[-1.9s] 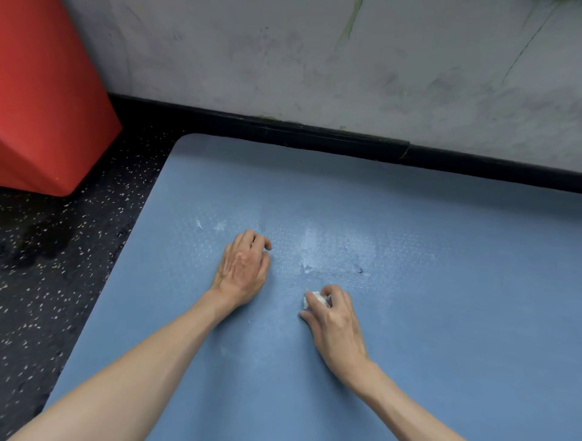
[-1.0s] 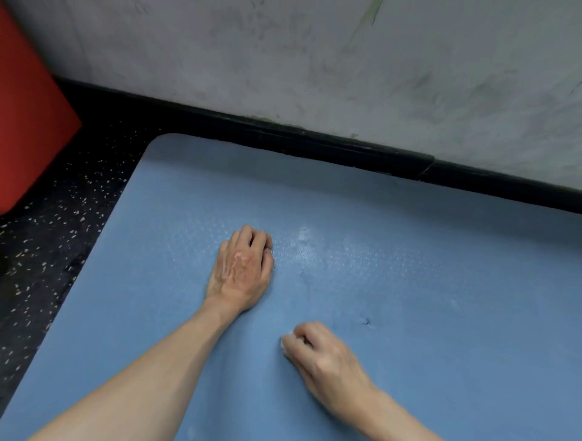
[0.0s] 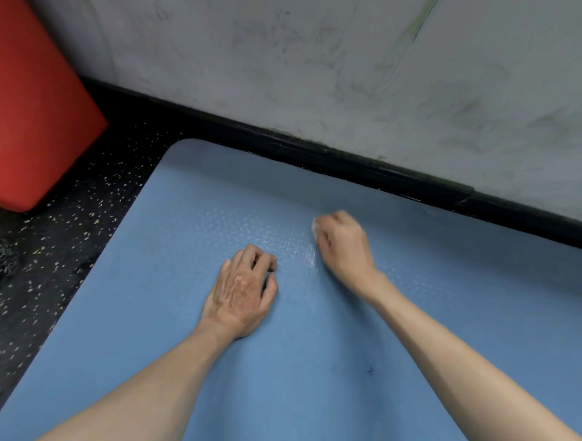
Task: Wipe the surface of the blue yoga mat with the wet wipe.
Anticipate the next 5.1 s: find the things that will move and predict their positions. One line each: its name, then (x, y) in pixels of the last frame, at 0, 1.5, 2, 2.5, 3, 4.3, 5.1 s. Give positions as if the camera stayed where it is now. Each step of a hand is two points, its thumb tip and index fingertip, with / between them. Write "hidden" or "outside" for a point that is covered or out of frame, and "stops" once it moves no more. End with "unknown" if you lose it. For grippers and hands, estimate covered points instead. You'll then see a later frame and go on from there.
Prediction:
white crumpled wet wipe: (316, 226) (325, 201) (340, 184) (325, 229) (333, 222) (332, 237) (309, 328)
right hand: (324, 230)/(328, 240) (337, 208)/(329, 208) (353, 195)/(349, 201) (333, 235)/(334, 237) (339, 225)/(340, 230) (341, 239)/(346, 254) (313, 335)/(311, 335)

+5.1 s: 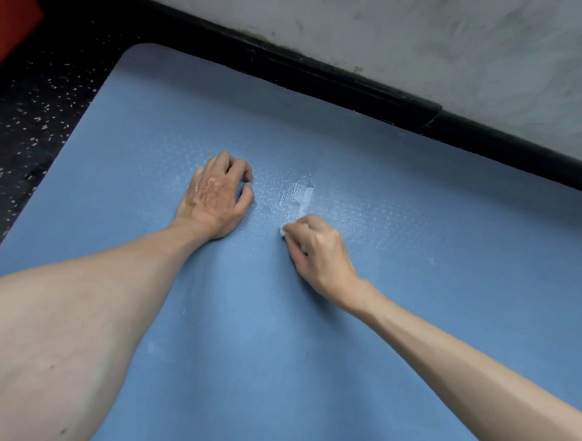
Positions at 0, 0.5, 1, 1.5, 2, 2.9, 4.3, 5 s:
white crumpled wet wipe: (285, 232) (285, 239) (273, 281) (245, 360) (234, 344) (248, 353) (274, 399) (287, 402)
right hand: (289, 236)/(287, 238) (290, 241)/(290, 243) (281, 280)/(286, 284) (252, 364)/(250, 365) (243, 355)/(243, 352) (247, 364)/(251, 352) (286, 406)/(277, 407) (291, 417)/(287, 408)

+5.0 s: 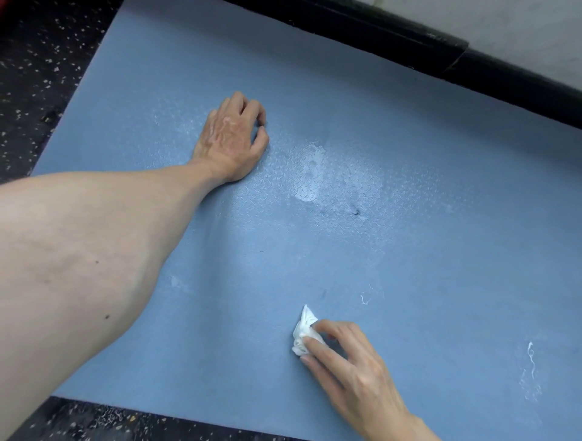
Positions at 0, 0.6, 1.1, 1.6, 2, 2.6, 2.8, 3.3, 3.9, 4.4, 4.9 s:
white crumpled wet wipe: (306, 332) (297, 326) (289, 235) (236, 285) (210, 302) (290, 249) (284, 307) (280, 370) (323, 273) (317, 272) (309, 293)
left hand: (260, 126)/(258, 121) (260, 126)/(258, 121) (259, 125)/(257, 120) (260, 126)/(259, 121) (262, 124)/(260, 119) (279, 224)/(279, 215) (275, 230)/(273, 223) (272, 229)/(271, 223) (273, 228)/(271, 222) (275, 220)/(273, 215) (286, 150)/(288, 147)
right hand: (310, 344)/(306, 337) (311, 334)/(292, 336) (291, 241)/(288, 236) (255, 304)/(237, 293) (234, 311)/(215, 304) (299, 256)/(292, 253) (291, 317)/(288, 311) (286, 383)/(277, 366) (326, 289)/(318, 277) (325, 285)/(320, 277) (321, 295)/(312, 293)

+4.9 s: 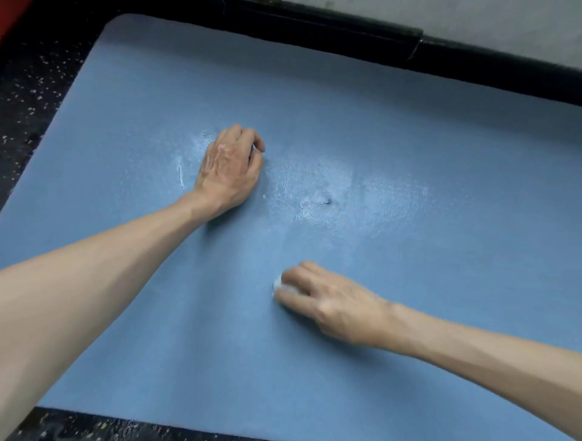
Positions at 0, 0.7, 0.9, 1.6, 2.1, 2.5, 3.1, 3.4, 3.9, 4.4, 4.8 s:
white crumpled wet wipe: (281, 286) (291, 249) (291, 179) (285, 160) (272, 94) (302, 53) (310, 95) (319, 72) (324, 84) (326, 189) (340, 63)
left hand: (251, 148)/(255, 146) (249, 126)/(253, 125) (251, 127)/(254, 127) stops
right hand: (292, 286)/(287, 287) (299, 254)/(288, 253) (298, 184)/(285, 185) (302, 156)/(286, 160) (294, 96)/(278, 105) (306, 50)/(307, 63) (314, 94)/(312, 107) (338, 77)/(324, 76) (336, 85)/(330, 88) (335, 189)/(325, 196) (352, 68)/(343, 69)

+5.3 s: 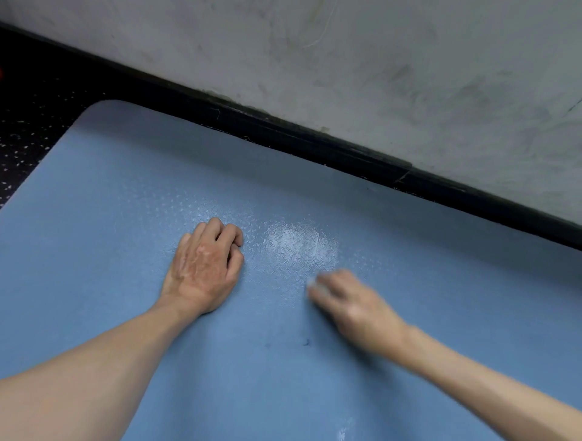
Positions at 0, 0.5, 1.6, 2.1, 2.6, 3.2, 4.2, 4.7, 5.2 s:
white crumpled wet wipe: (312, 285) (307, 277) outside outside (298, 384) outside (367, 261) (342, 320) (334, 317)
left hand: (232, 245)/(234, 245) (233, 246)/(235, 243) (230, 243)/(233, 239) (232, 243)/(235, 236) (223, 288)/(229, 273) (228, 295)/(234, 282) (304, 236)/(299, 233) (307, 240)/(300, 241) (305, 239)/(300, 242)
right hand: (320, 291)/(312, 289) (322, 286)/(311, 282) outside outside (302, 396)/(300, 382) outside (378, 264)/(370, 264) (354, 321)/(342, 317) (350, 326)/(332, 322)

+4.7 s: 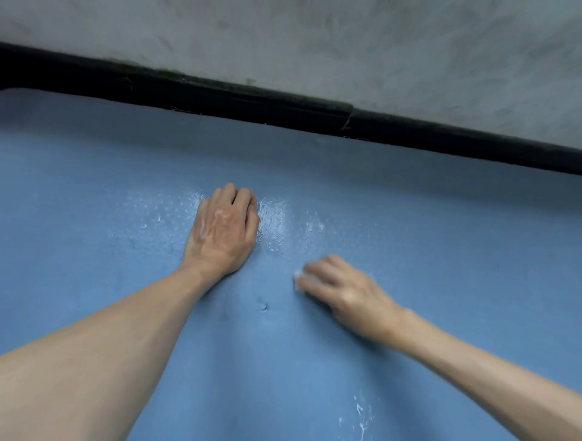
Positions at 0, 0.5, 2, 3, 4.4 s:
white crumpled wet wipe: (299, 279) (291, 278) (303, 178) (309, 193) (317, 251)
right hand: (309, 278)/(301, 276) (306, 284)/(290, 283) (297, 177)/(303, 179) (318, 197)/(313, 194) (324, 252)/(321, 248)

